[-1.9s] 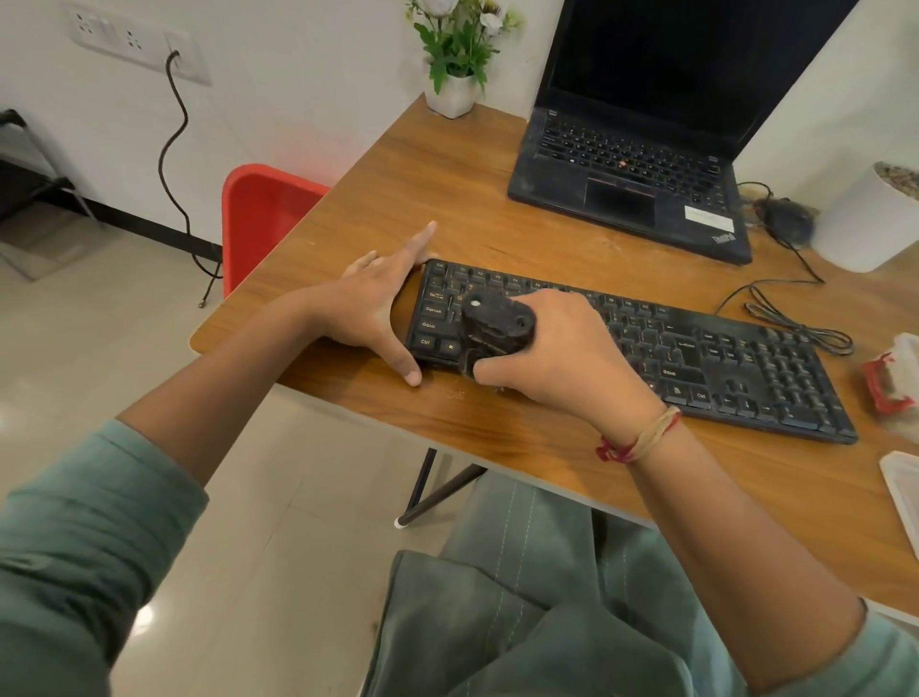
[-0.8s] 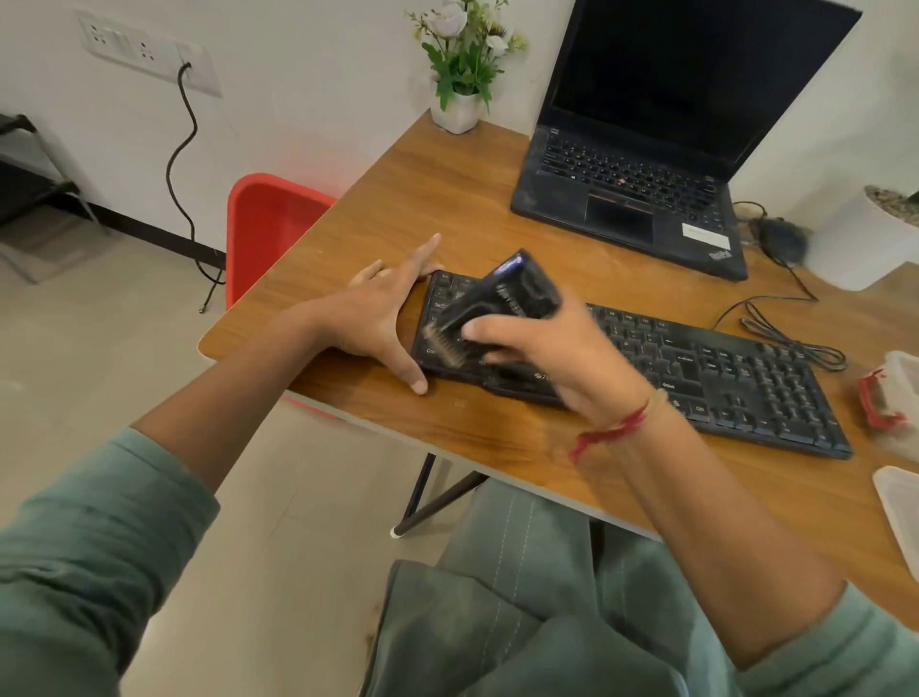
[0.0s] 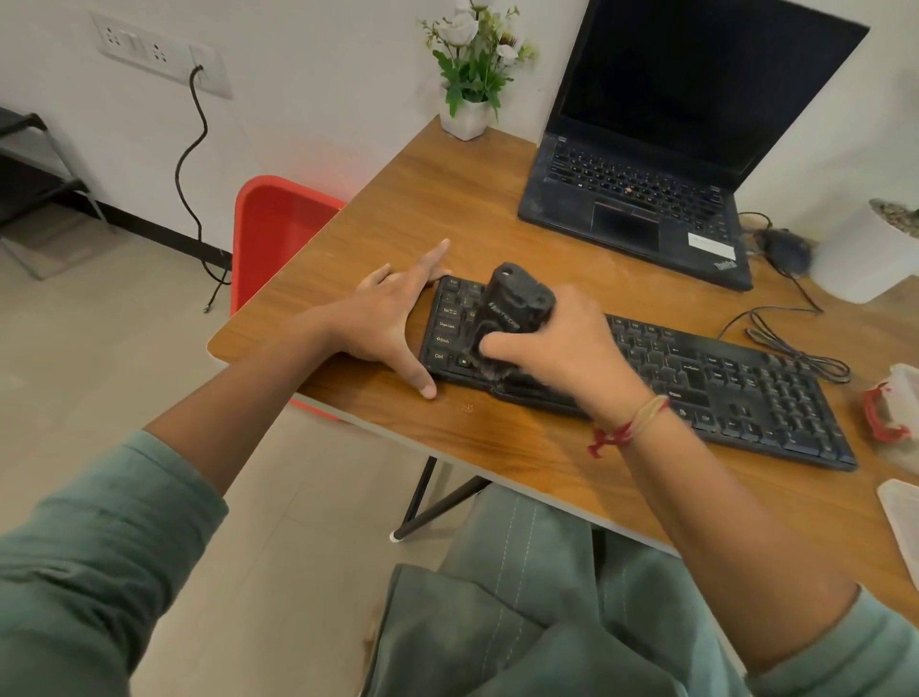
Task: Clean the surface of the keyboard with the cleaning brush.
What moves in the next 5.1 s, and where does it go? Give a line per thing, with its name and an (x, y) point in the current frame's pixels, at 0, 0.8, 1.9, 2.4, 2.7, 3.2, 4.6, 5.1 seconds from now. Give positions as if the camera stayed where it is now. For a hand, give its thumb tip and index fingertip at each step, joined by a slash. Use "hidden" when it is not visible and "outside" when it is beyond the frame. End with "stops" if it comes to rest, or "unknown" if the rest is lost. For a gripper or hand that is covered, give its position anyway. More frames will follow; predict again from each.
black cleaning brush: (508, 316) (540, 371) (531, 364) (537, 356) (500, 333) (495, 310) (442, 290) (448, 303)
right hand: (471, 346)/(501, 338) (506, 391)/(564, 402) (506, 382)/(552, 396) (505, 376)/(547, 386) (469, 356)/(487, 350) (463, 327)/(473, 312) (445, 324)/(402, 317) (448, 332)/(407, 317)

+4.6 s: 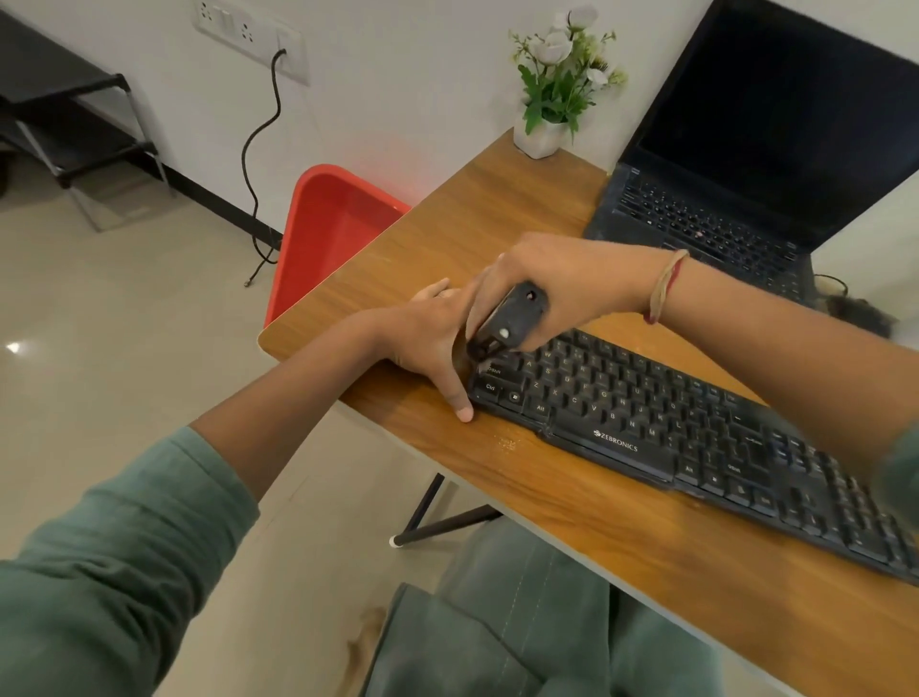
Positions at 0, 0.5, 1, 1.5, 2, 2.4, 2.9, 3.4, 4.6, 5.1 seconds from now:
black cleaning brush: (507, 322) (509, 336) (514, 302) (498, 319) (515, 288) (516, 288) (518, 310) (546, 246) (550, 265) (586, 276)
left hand: (477, 411)/(505, 277) (484, 414)/(503, 276) (480, 416)/(503, 273) (485, 409)/(512, 314) (477, 406)/(507, 285) (476, 405)/(502, 274) (475, 410)/(498, 268) (486, 405)/(501, 245) (494, 413)/(513, 295) (499, 419)/(522, 290)
right hand: (504, 357)/(460, 342) (505, 365)/(465, 343) (512, 333)/(483, 308) (502, 351)/(463, 331) (517, 320)/(482, 301) (520, 321)/(484, 301) (517, 337)/(481, 313) (539, 280)/(537, 254) (535, 296)/(531, 271) (571, 312)/(567, 282)

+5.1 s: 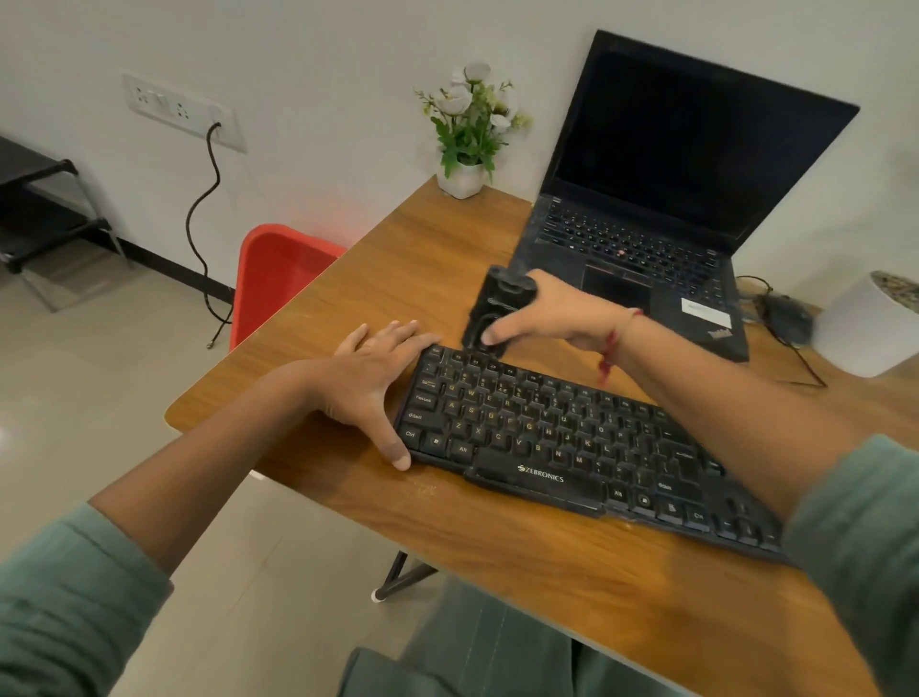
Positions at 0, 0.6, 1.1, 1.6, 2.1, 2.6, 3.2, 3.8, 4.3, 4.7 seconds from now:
black cleaning brush: (498, 310) (584, 339) (617, 340) (627, 327) (586, 336) (583, 338) (608, 342) (583, 337) (480, 309) (656, 358)
right hand: (487, 347)/(483, 318) (577, 371)/(570, 351) (604, 368)/(599, 351) (608, 356)/(608, 316) (575, 369)/(567, 344) (577, 367)/(567, 342) (599, 373)/(590, 345) (580, 370)/(568, 342) (471, 340)/(469, 312) (654, 392)/(640, 358)

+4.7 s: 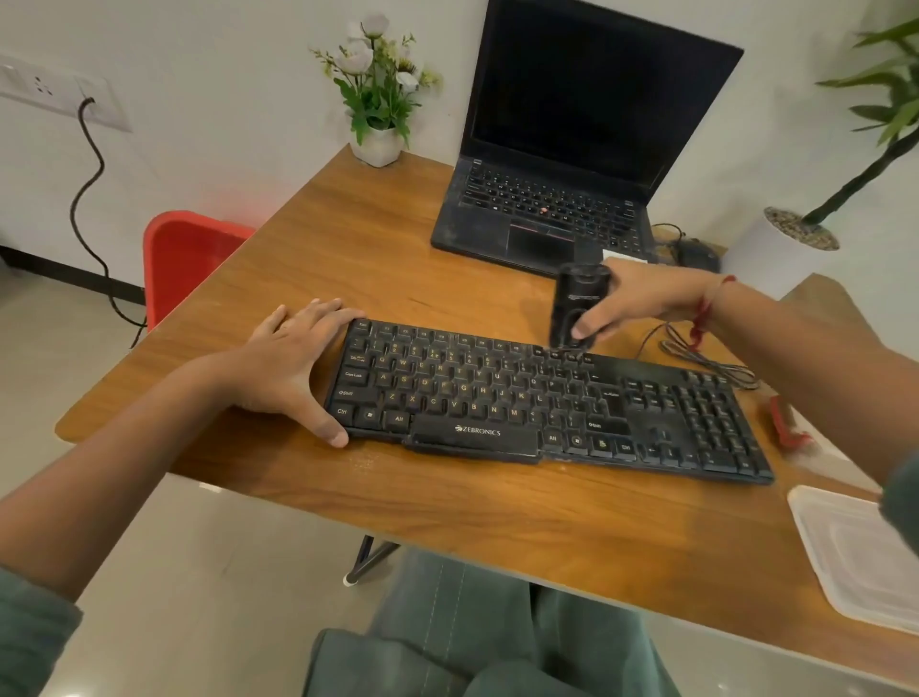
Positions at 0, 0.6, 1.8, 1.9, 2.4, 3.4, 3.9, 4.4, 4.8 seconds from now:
black cleaning brush: (577, 306) (549, 305) (405, 279) (418, 281) (639, 319) (666, 329) (667, 334) (719, 379) (773, 336)
left hand: (345, 439)/(366, 307) (345, 447)/(373, 306) (348, 441)/(369, 311) (347, 441)/(370, 310) (345, 441)/(369, 313) (336, 441)/(370, 315) (339, 439)/(366, 314) (336, 436)/(368, 315) (321, 438)/(362, 314)
right hand: (578, 339)/(564, 309) (545, 337)/(537, 294) (400, 313)/(397, 282) (412, 314)/(410, 286) (641, 348)/(623, 312) (643, 348)/(663, 331) (643, 355)/(663, 346) (684, 405)/(700, 395) (739, 363)/(745, 331)

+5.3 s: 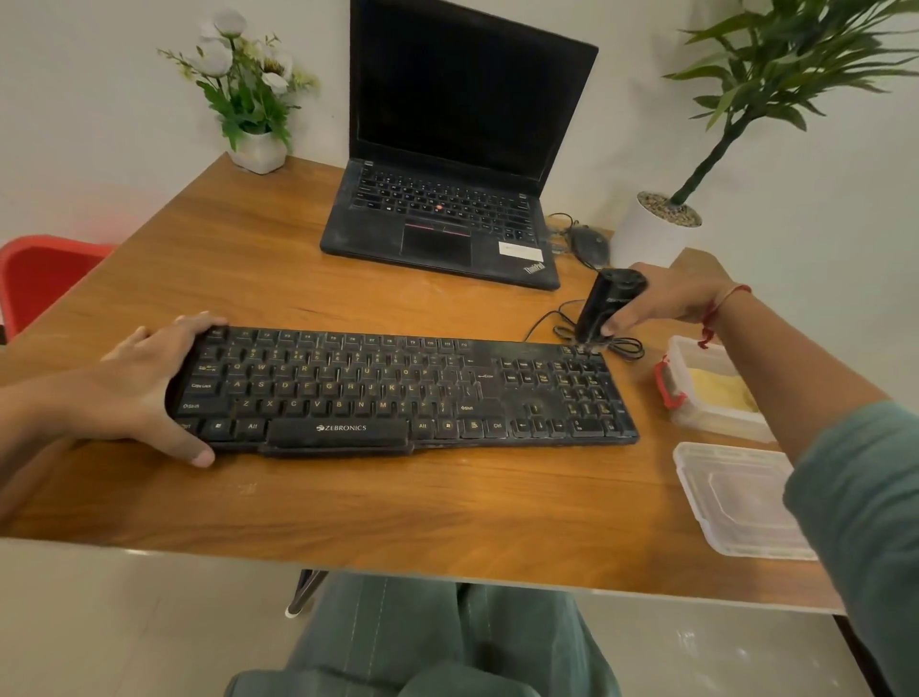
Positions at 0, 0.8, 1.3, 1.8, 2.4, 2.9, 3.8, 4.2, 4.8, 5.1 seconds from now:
black cleaning brush: (607, 306) (579, 305) (598, 306) (566, 302) (630, 318) (654, 329) (617, 313) (608, 304) (661, 325) (599, 293)
black computer keyboard: (411, 388) (411, 388) (411, 388) (411, 388) (405, 392) (389, 383) (382, 366) stops
left hand: (196, 463)/(240, 330) (200, 459)/(239, 320) (206, 459)/(238, 321) (206, 460)/(238, 325) (206, 457)/(236, 323) (185, 444)/(217, 312) (186, 436)/(209, 307) (186, 434)/(207, 305) (185, 431)/(214, 308) (192, 430)/(214, 308)
right hand: (602, 339)/(588, 314) (580, 339)/(562, 310) (597, 341)/(576, 313) (562, 332)/(551, 302) (605, 332)/(621, 321) (625, 336)/(644, 325) (588, 323)/(605, 314) (581, 309)/(597, 301) (632, 341)/(646, 316) (579, 296)/(593, 296)

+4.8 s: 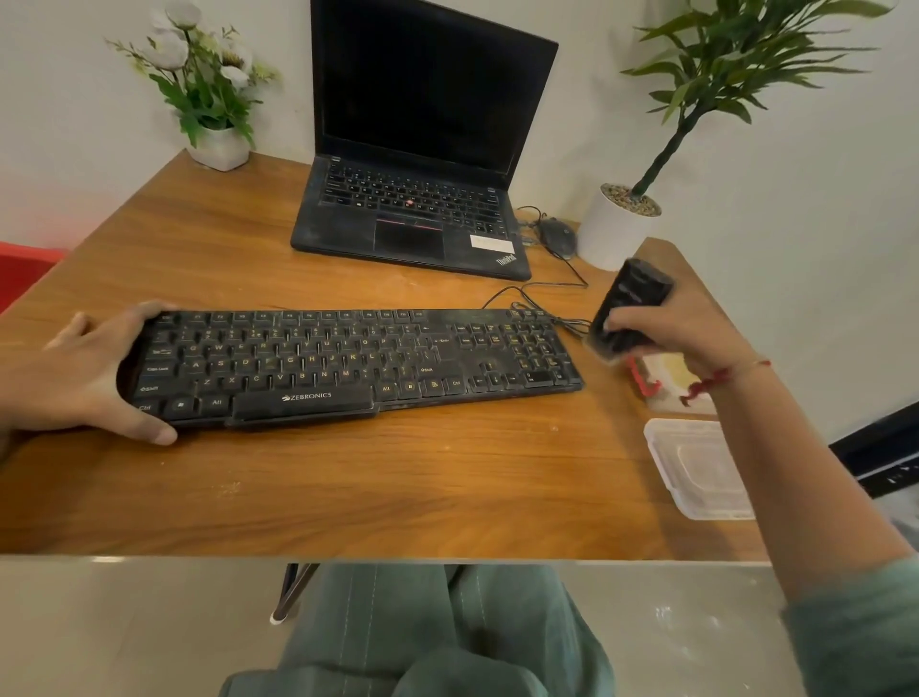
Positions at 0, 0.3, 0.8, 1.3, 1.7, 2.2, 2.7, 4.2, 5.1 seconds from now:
black cleaning brush: (627, 309) (569, 281) (567, 278) (600, 336) (577, 275) (557, 297) (589, 286) (560, 357) (401, 409)
left hand: (159, 436)/(182, 309) (167, 434)/(183, 309) (163, 436)/(184, 309) (166, 441)/(176, 312) (165, 437)/(182, 306) (169, 441)/(186, 309) (166, 437)/(187, 308) (178, 438)/(198, 314) (177, 442)/(195, 309)
right hand: (602, 325)/(614, 302) (550, 284)/(563, 284) (545, 287)/(560, 279) (579, 354)/(584, 341) (553, 285)/(568, 275) (537, 306)/(549, 299) (567, 295)/(578, 288) (539, 376)/(539, 352) (380, 431)/(351, 398)

